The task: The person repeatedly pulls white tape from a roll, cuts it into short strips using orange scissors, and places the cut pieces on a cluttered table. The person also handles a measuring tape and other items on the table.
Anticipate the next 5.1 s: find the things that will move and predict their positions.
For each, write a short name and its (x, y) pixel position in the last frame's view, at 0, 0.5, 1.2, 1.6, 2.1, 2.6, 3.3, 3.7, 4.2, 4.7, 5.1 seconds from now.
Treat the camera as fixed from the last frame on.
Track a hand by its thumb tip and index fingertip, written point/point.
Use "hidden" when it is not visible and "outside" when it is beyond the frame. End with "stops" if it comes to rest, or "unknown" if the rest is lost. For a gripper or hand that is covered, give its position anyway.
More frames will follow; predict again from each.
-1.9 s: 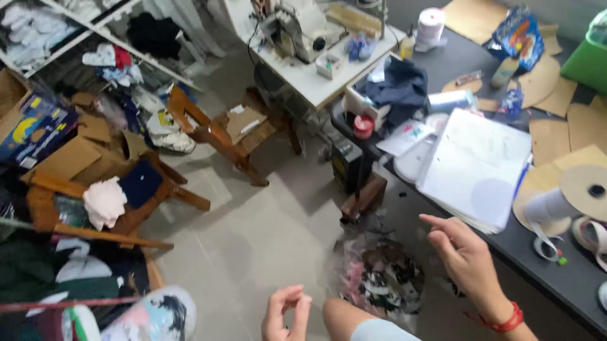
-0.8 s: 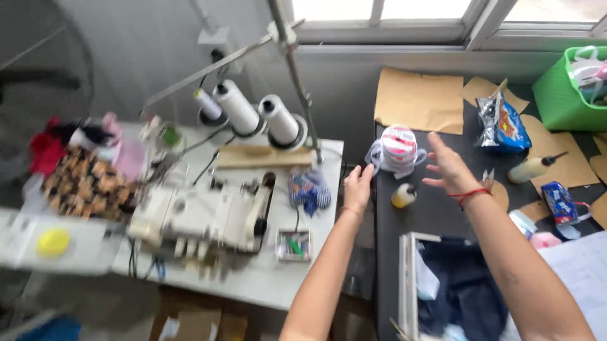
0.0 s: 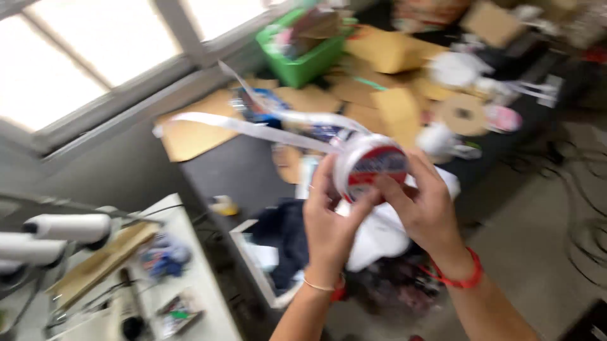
white ribbon spool with red-blue label: (376, 170) outside (540, 137) (488, 135) (491, 132) (500, 120) (501, 118) (498, 125) (514, 111) (505, 100) (510, 103)
white ribbon spool with red-blue label: (360, 165) outside (522, 151) (477, 149) (484, 149) (491, 140) (491, 139) (487, 144) (497, 129) (497, 135) (497, 135)
white ribbon spool with red-blue label: (347, 161) outside (526, 158) (484, 152) (492, 149) (501, 137) (503, 134) (501, 138) hidden hidden hidden
white ribbon spool with red-blue label: (502, 118) (502, 118) (502, 118) (502, 118) (535, 91) outside (532, 12) (519, 24) stops
left hand: (378, 193)/(333, 155) outside (551, 137)/(518, 144) (498, 131)/(473, 149) (501, 130)/(482, 145) (508, 123)/(491, 130) (506, 119)/(491, 127) (503, 127)/(485, 135) (515, 113)/(500, 116) (515, 104)/(497, 112) (528, 101)/(502, 123)
right hand: (379, 173)/(380, 163) outside outside (557, 109)/(543, 107) (549, 91)/(549, 87) outside (544, 7)/(536, 4) outside (562, 75)/(522, 71) (539, 109)/(520, 101) (521, 101)/(511, 94)

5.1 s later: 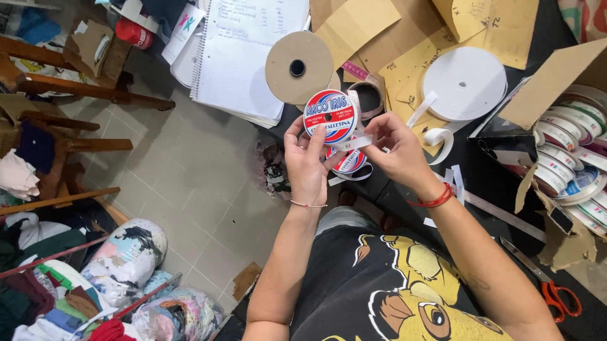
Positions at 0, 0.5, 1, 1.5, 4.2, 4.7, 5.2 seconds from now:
white ribbon spool with red-blue label: (330, 117) (299, 125) (380, 182) (406, 177) stops
orange-handled scissors: (548, 287) (548, 287) (548, 287) (548, 287) (524, 299) (475, 240) (546, 279)
left hand: (321, 127)/(305, 118) (288, 134)/(276, 127) (374, 178)/(375, 165) (475, 247)/(476, 239) (459, 235)/(463, 234) (396, 212)/(400, 211) (450, 231)/(444, 231)
right hand: (359, 145)/(367, 129) (401, 163)/(409, 143) (487, 266)/(488, 259) (473, 256)/(476, 250) (516, 292)/(493, 274) (460, 212)/(478, 212) (494, 254)/(520, 272)

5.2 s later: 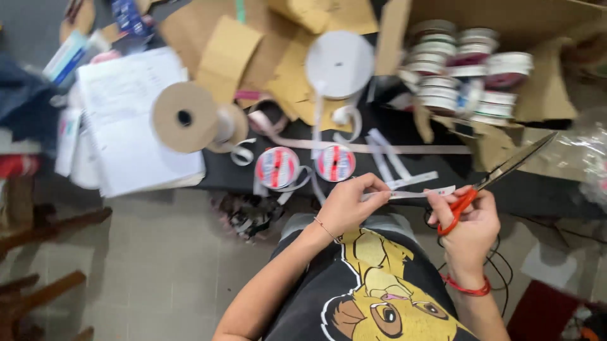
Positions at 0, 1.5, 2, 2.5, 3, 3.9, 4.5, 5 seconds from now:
white ribbon spool with red-blue label: (336, 163) (336, 163) (336, 163) (341, 167) (422, 200) (479, 200) (362, 264) outside
orange-handled scissors: (476, 190) (480, 216) (475, 226) (515, 186) (520, 183) stops
short white ribbon piece: hidden (487, 182) (486, 195) (486, 195) (486, 195) (486, 195) (486, 195) hidden
left hand: (388, 194)/(385, 197) (467, 182)/(464, 181) (461, 189)/(451, 174) (349, 173)/(326, 162) (436, 207)/(440, 202) (487, 204)/(493, 195) (328, 289)/(321, 293) outside
right hand: (431, 193)/(457, 196) (472, 225)/(458, 223) (459, 246)/(461, 230) (528, 201)/(522, 184) (432, 206)/(428, 192) (493, 205)/(498, 191) (377, 265)/(368, 259) outside

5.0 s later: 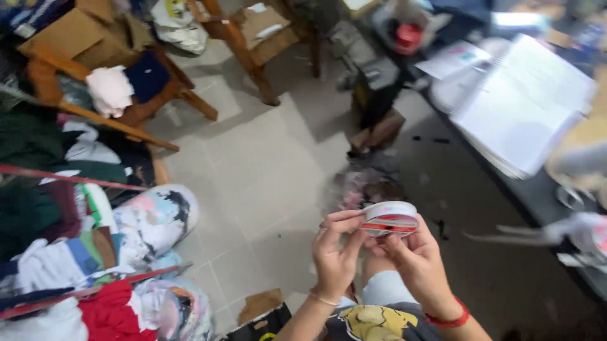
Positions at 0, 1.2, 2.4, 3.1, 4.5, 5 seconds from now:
white ribbon spool with red-blue label: (390, 219) outside outside (333, 233) outside outside
blue striped pincushion: hidden outside outside (307, 291) outside outside
left hand: (362, 229)/(362, 221) outside outside (337, 225)/(346, 222) outside outside
right hand: (391, 236)/(386, 215) outside outside (285, 275)/(296, 303) outside outside

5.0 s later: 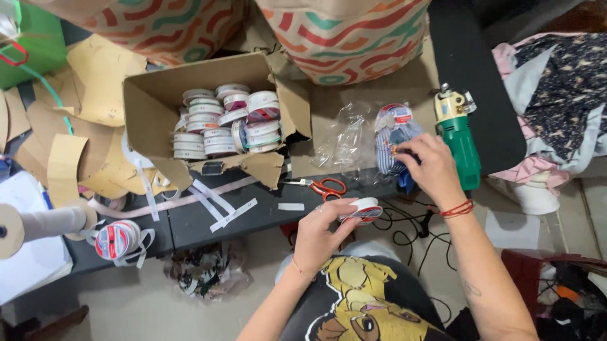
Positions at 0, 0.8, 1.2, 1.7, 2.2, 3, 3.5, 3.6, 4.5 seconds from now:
white ribbon spool with red-blue label: (360, 210) (338, 215) (334, 215) (297, 226) (134, 249) (88, 255) stops
white ribbon spool with red-blue label: (116, 241) (116, 241) (116, 241) (116, 241) (116, 241) (113, 241) (113, 243) (122, 239) (177, 224)
left hand: (359, 219)/(356, 209) (340, 220)/(329, 224) (334, 221)/(326, 206) (286, 235)/(276, 253) (112, 261)/(111, 258) (96, 250)/(68, 241) (85, 253)/(69, 247) (84, 254)/(75, 245) (159, 227)/(156, 224)
right hand: (397, 155)/(397, 149) (342, 204)/(344, 209) (332, 212)/(335, 214) (290, 227)/(291, 225) (160, 249)/(142, 214) (94, 246)/(90, 230) (85, 263)/(74, 223) (97, 274)/(89, 218) (249, 203)/(253, 201)

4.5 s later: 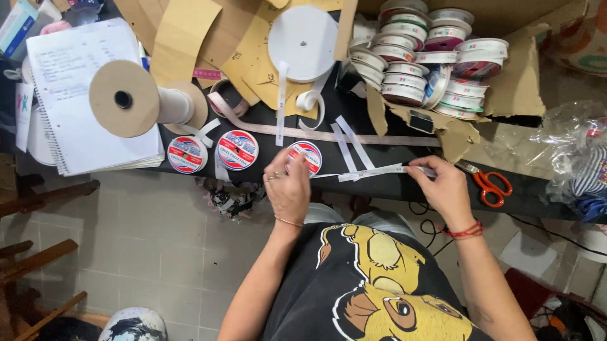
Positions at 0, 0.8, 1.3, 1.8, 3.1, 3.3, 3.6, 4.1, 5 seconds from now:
white ribbon spool with red-blue label: (303, 158) (302, 160) (302, 160) (302, 160) (416, 190) (489, 197) (529, 215) (527, 261) (542, 223)
orange-handled scissors: (482, 179) (479, 184) (447, 247) (382, 195) (384, 165) stops
white printed ribbon strip: (389, 170) (400, 165) (392, 157) (394, 155) (398, 151) stops
left hand: (303, 160)/(303, 155) (360, 169)/(359, 168) (363, 163)/(362, 171) (362, 163)/(362, 167) (414, 195)/(414, 191) (479, 210)/(480, 201) (547, 221)/(552, 210) (540, 262)/(528, 250) (547, 230)/(532, 233)
right hand: (409, 169)/(410, 167) (481, 201)/(495, 178) (444, 243)/(432, 252) (372, 215)/(373, 201) (420, 194)/(424, 179) (468, 212)/(458, 193) (481, 230)/(483, 223) outside (550, 225)/(564, 230)

